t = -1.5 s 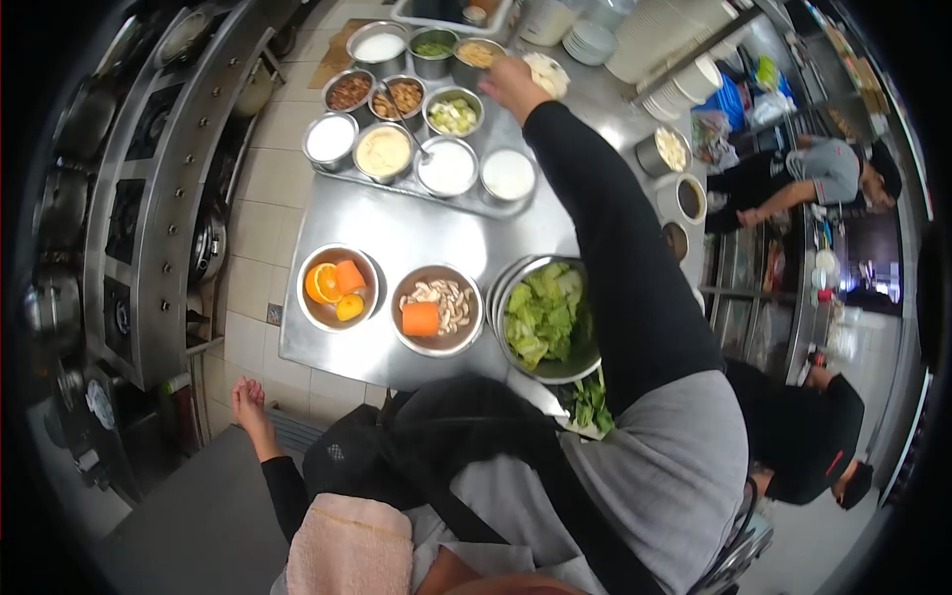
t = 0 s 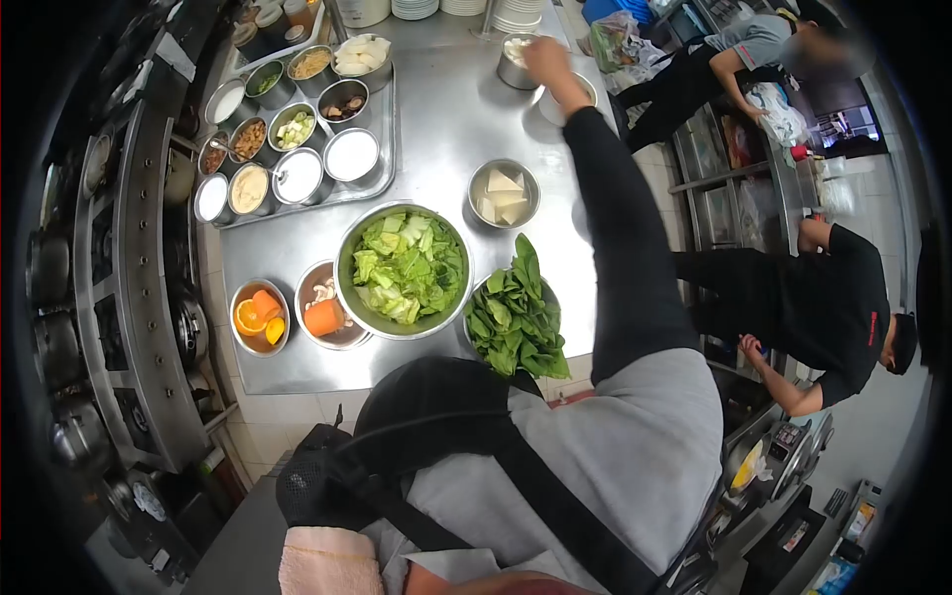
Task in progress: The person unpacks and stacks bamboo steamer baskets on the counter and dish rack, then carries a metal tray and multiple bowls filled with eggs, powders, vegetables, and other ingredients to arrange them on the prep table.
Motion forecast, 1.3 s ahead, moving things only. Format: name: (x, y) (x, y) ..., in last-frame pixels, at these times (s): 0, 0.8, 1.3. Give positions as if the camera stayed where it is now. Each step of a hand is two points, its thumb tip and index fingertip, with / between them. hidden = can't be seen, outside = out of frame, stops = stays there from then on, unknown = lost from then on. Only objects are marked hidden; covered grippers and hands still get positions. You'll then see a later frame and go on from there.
left hand: (282, 448)/(280, 448) (273, 438)/(271, 434) (311, 462)/(304, 459)
right hand: (521, 53)/(529, 55) (536, 85)/(533, 89) (511, 78)/(513, 77)

